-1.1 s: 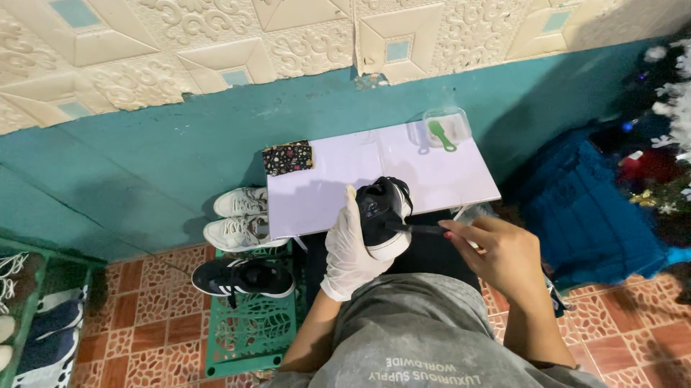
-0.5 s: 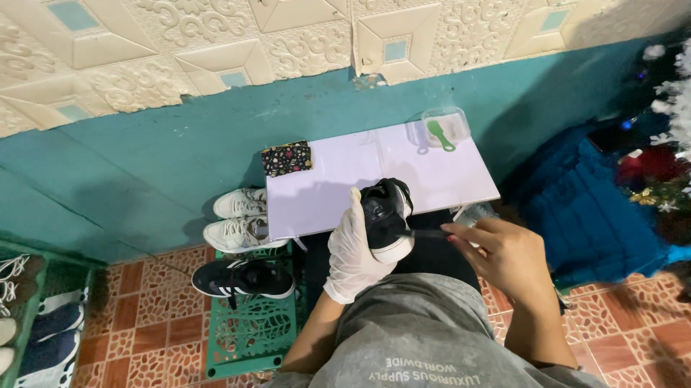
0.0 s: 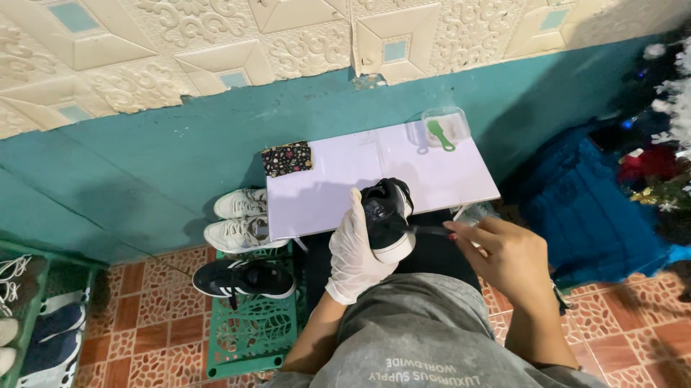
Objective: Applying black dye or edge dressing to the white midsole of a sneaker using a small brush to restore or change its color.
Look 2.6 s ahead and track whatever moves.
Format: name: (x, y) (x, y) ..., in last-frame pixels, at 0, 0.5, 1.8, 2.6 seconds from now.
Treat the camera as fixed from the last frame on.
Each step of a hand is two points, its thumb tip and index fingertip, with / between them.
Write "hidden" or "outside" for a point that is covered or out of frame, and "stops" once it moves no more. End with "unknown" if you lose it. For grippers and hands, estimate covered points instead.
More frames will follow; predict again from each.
black sneaker with white sole: (387, 219) (360, 208) (350, 202) (350, 199)
small black brush: (432, 231) (417, 233) (388, 218) (391, 196)
left hand: (400, 245)/(355, 189) (384, 231)/(300, 193) (332, 210)/(340, 205) (331, 214)/(352, 208)
right hand: (458, 243)/(454, 236) (443, 240)/(438, 229) (395, 223)/(387, 213) (409, 211)/(402, 200)

